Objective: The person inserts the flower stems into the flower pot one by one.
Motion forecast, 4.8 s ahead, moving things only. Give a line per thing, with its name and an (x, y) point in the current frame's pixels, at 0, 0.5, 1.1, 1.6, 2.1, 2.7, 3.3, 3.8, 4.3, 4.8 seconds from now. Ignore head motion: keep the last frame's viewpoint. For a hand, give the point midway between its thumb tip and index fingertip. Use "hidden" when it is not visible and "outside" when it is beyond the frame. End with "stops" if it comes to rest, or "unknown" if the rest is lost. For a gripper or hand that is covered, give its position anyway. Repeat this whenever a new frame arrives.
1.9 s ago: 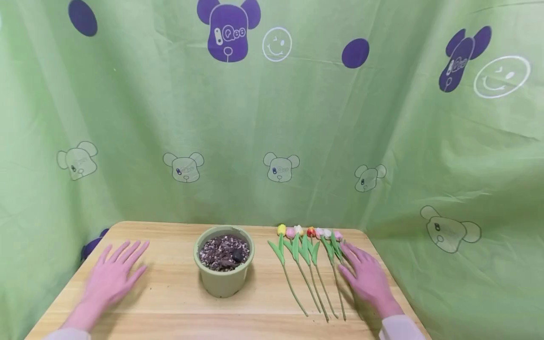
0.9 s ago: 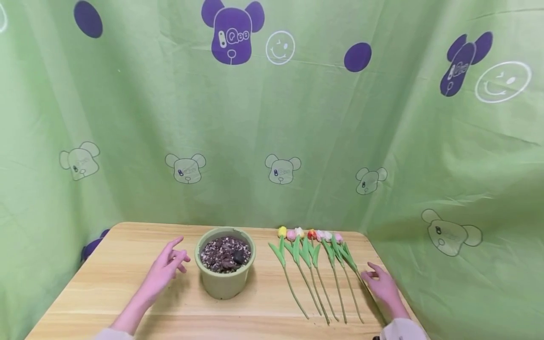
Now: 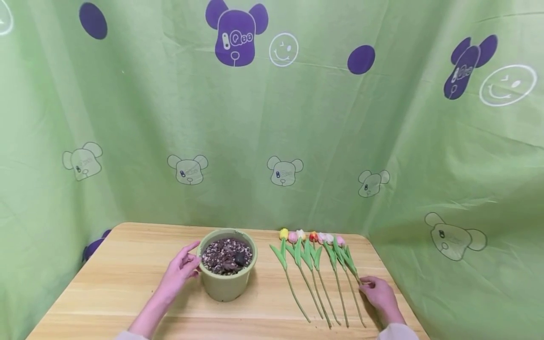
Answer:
pink tulip with green stem: (354, 268) (354, 269) (354, 265) (355, 252) (350, 242) (341, 230) (312, 212) (291, 202) (267, 200) (252, 204)
right hand: (372, 280) (373, 281) (374, 276) (371, 265) (362, 255) (349, 241) (322, 227) (299, 216) (273, 213) (257, 214)

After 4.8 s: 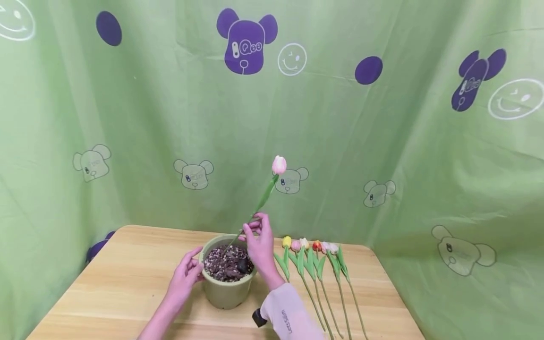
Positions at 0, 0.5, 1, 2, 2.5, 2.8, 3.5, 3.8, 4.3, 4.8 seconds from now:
pink tulip with green stem: (258, 209) (250, 211) (246, 211) (239, 211) (237, 210) (234, 211) (231, 211) (229, 210) (226, 211) (218, 211)
right hand: (260, 220) (252, 223) (249, 224) (245, 225) (242, 226) (241, 226) (239, 226) (237, 226) (234, 229) (230, 230)

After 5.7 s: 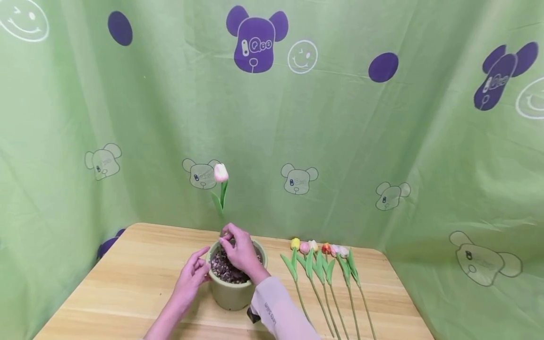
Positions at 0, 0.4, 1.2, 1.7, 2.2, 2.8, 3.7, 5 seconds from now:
pink tulip with green stem: (222, 214) (224, 215) (221, 211) (215, 209) (217, 208) (210, 207) stops
right hand: (235, 237) (236, 237) (235, 238) (232, 238) (233, 237) (233, 234) (254, 228) (374, 277)

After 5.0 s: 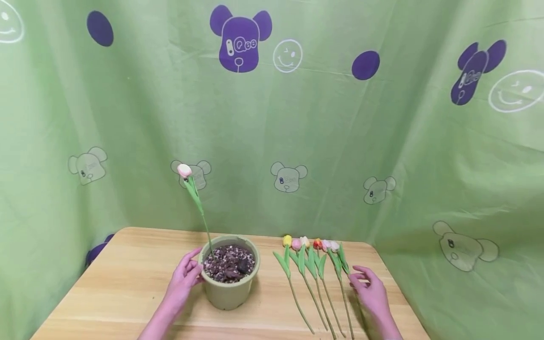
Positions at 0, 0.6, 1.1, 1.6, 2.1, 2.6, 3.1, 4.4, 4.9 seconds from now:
white tulip with green stem: (347, 271) (347, 271) (344, 273) (343, 274) (349, 277) (348, 278) (354, 272) (330, 236) (309, 224)
right hand: (364, 269) (370, 286) (359, 291) (358, 293) (359, 294) (360, 294) (362, 285) (332, 253) (312, 238)

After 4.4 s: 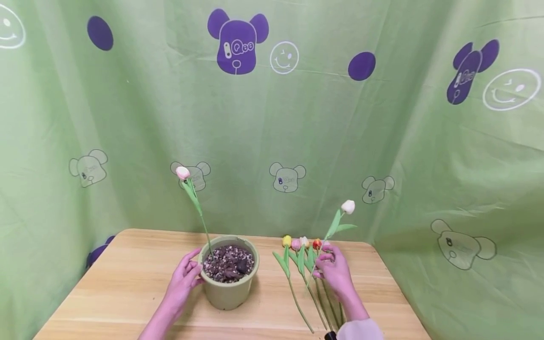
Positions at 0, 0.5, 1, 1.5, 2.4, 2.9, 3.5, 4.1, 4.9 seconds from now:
white tulip with green stem: (328, 235) (307, 223) (294, 211) (283, 205) (257, 204) (251, 203) (246, 206) (238, 207) (232, 208)
right hand: (331, 252) (311, 237) (296, 227) (285, 220) (260, 217) (254, 218) (250, 219) (244, 222) (240, 226)

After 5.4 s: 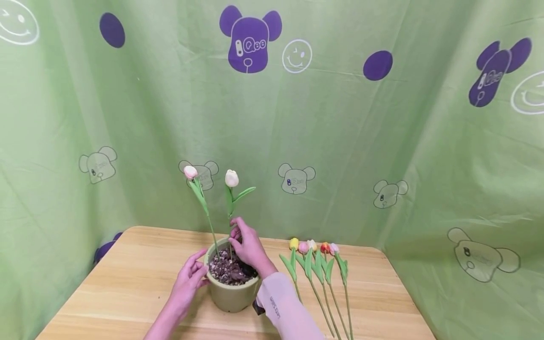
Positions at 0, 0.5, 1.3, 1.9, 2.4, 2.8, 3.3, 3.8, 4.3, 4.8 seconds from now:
right hand: (243, 232) (242, 233) (242, 236) (242, 233) (243, 230) (243, 230) (248, 227) (287, 235) (340, 260) (366, 280)

